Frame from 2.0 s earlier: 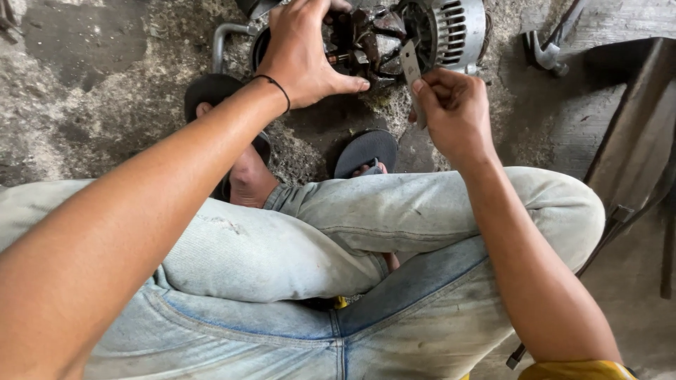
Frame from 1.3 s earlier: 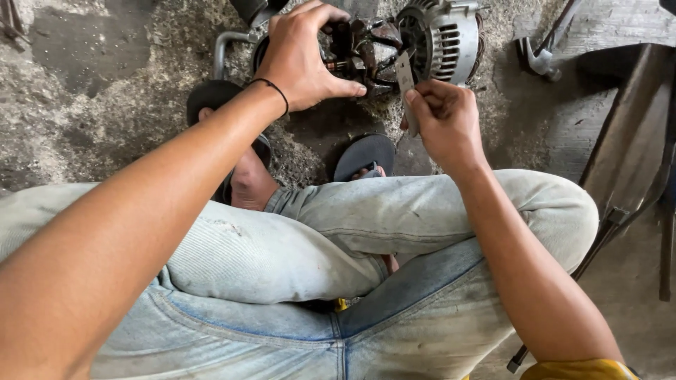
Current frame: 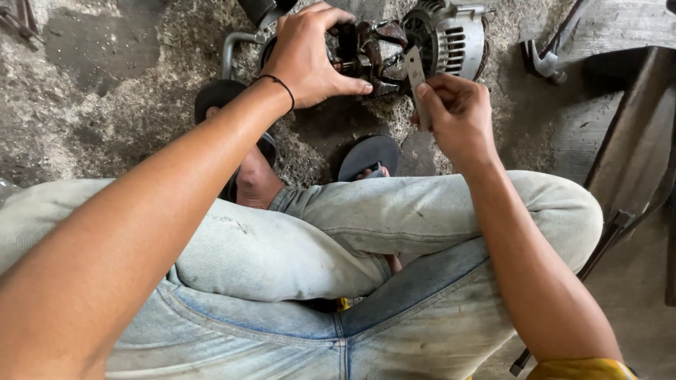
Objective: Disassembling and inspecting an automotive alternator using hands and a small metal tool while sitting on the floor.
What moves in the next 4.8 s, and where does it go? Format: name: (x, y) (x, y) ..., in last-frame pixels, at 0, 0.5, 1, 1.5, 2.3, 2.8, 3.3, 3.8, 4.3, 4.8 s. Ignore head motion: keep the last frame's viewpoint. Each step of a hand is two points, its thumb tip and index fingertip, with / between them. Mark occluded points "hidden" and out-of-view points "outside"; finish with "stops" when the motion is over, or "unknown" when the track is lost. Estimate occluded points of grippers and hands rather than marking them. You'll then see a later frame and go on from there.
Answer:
flat metal blade with holes: (418, 87) (413, 90) (421, 89) (414, 87) (400, 87) (558, 54) (666, 177) (666, 169) (667, 159) (461, 51)
claw-pole alternator rotor: (379, 55) (379, 56) (378, 55) (380, 56) (378, 54) (379, 57) (388, 65) (390, 64) (388, 63) (385, 60)
left hand: (363, 89)/(352, 25) (364, 90)/(353, 22) (363, 89)/(352, 21) (365, 87)/(351, 21) (366, 88)/(351, 21) (365, 91)/(357, 4) (367, 71)/(355, 22) (371, 60)/(356, 19) (368, 70)/(347, 12) (364, 101)/outside
right hand: (420, 93)/(413, 98) (414, 93)/(408, 100) (423, 94)/(418, 96) (415, 92)/(409, 97) (402, 90)/(396, 96) (560, 58)/(566, 48) (665, 178)/(664, 177) (596, 226)/(596, 229) outside (459, 55)/(465, 51)

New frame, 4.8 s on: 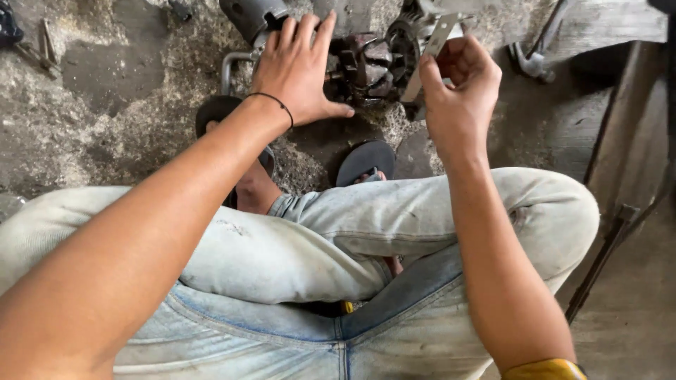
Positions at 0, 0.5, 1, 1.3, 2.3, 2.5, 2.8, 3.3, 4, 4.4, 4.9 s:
flat metal blade with holes: (429, 56) (401, 73) (399, 68) (412, 58) (409, 54) (405, 57) (413, 74) (413, 94) (411, 95) (408, 95) (405, 98)
claw-pole alternator rotor: (365, 70) (368, 59) (370, 64) (375, 62) (376, 60) (372, 59) (373, 62) (372, 68) stops
left hand: (350, 109)/(327, 6) (353, 74)/(330, 20) (343, 44)/(328, 25) (356, 65)/(335, 16) (351, 94)/(338, 22) (351, 94)/(335, 25) (348, 98)/(333, 25) (348, 105)/(335, 30) (348, 104)/(338, 35) stops
right hand: (427, 59)/(432, 56) (399, 81)/(408, 66) (400, 72)/(403, 60) (414, 65)/(411, 54) (410, 30)/(423, 38) (407, 39)/(420, 39) (414, 73)/(417, 68) (414, 88)/(412, 90) (410, 87)/(412, 95) (406, 92)/(408, 96) (405, 96)/(404, 97)

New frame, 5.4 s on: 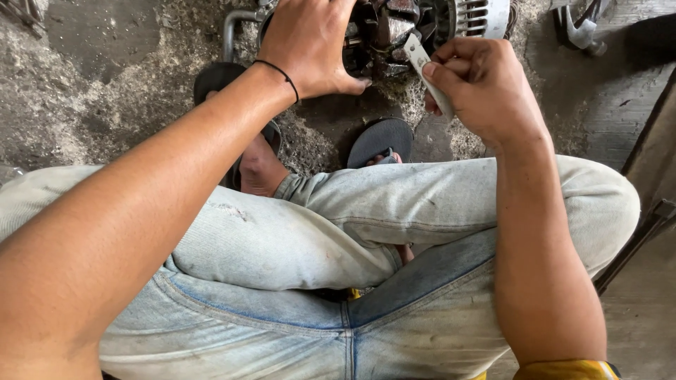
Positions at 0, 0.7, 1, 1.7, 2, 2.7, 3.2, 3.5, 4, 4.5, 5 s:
flat metal blade with holes: (429, 74) (424, 82) (419, 90) (432, 85) (452, 48) (420, 39) (451, 9) (428, 10) (427, 6) (422, 7) (417, 9)
left hand: (365, 80)/outside (366, 79)/outside (367, 77)/outside (367, 83)/outside (393, 58)/outside (368, 13)/outside (369, 9)/(345, 1) (367, 10)/outside stops
right hand: (426, 72)/(426, 78) (426, 77)/(425, 81) (423, 87)/(422, 89) (431, 84)/(429, 85) (453, 43)/(451, 42) (420, 33)/(423, 37) outside outside outside (429, 4)/outside (423, 5)/outside

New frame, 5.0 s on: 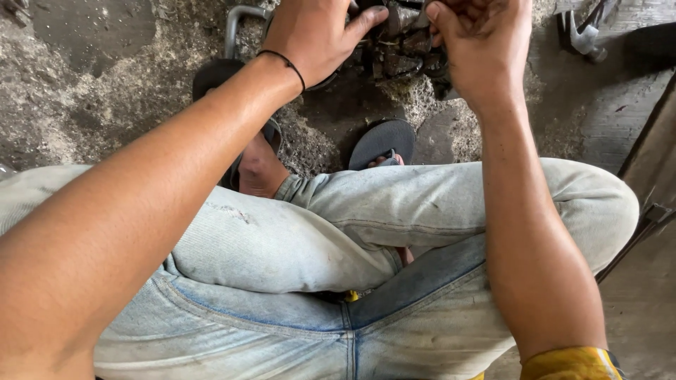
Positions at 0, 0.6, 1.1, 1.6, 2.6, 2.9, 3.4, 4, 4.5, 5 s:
flat metal blade with holes: (425, 13) (423, 15) (426, 11) (424, 9) (425, 6) (430, 6) (461, 23) (444, 41) (442, 38) (437, 41)
left hand: (379, 13)/(359, 2) (383, 13)/(361, 4) (381, 10)/(357, 7) (383, 11)/(358, 8) (382, 13)/outside (384, 13)/(366, 1) (380, 41)/(363, 14) (381, 50)/(371, 6) (388, 47)/(377, 20) (375, 37)/outside
right hand: (431, 9)/outside (428, 11)/outside (434, 1)/(440, 1) (428, 8)/outside (424, 12)/outside (432, 9)/outside (460, 36)/(464, 20) (442, 58)/(448, 54) (440, 57)/(446, 51) (436, 60)/(441, 54)

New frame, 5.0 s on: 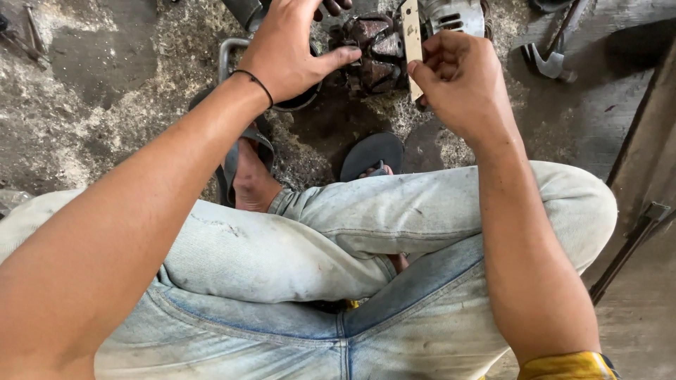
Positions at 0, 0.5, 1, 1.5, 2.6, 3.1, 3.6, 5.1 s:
flat metal blade with holes: (413, 51) (391, 56) (384, 56) (383, 58) (389, 48) (384, 44) (384, 35) (375, 43)
claw-pole alternator rotor: (375, 55) (364, 51) (364, 51) (363, 51) (372, 39) (372, 34) (372, 36) (358, 39)
left hand: (354, 50)/(333, 16) (359, 84)/outside (357, 86)/(336, 10) (360, 84)/(337, 15) (371, 85)/(345, 11) (364, 72)/(346, 7) (368, 77)/(347, 9) (356, 84)/(340, 3)
right hand: (414, 69)/(418, 62) (396, 70)/(397, 69) (390, 66)/(391, 69) (388, 68)/(387, 75) (392, 59)/(390, 67) (386, 69)/(386, 80) (385, 53)/(384, 65) (380, 56)/(381, 66)

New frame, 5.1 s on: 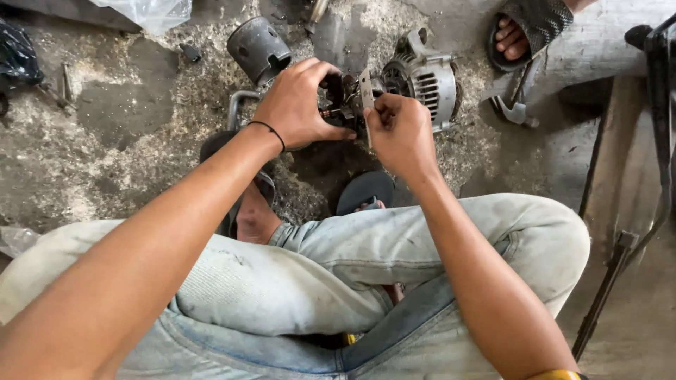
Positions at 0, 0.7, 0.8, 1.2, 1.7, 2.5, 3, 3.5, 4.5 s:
flat metal blade with holes: (368, 106) (363, 111) (363, 110) (392, 99) (375, 98) (361, 103) (411, 82) (407, 84) (392, 97)
claw-pole alternator rotor: (353, 103) (351, 104) (352, 100) (360, 106) (378, 116) (378, 116) (378, 116) (378, 108) (363, 104)
left hand: (353, 139)/(337, 74) (351, 133)/(338, 77) (353, 134)/(338, 76) (351, 141)/(338, 68) (379, 102)/(370, 74) (322, 64)/(325, 69) (307, 80)/(301, 40) (348, 128)/(331, 71) (297, 45)/(300, 61)
right hand: (373, 116)/(374, 124) (369, 119)/(369, 121) (370, 119)/(369, 120) (391, 106)/(390, 113) (376, 105)/(373, 113) (365, 110)/(363, 113) (413, 82)/(411, 86) (407, 83)/(406, 87) (395, 102)/(398, 96)

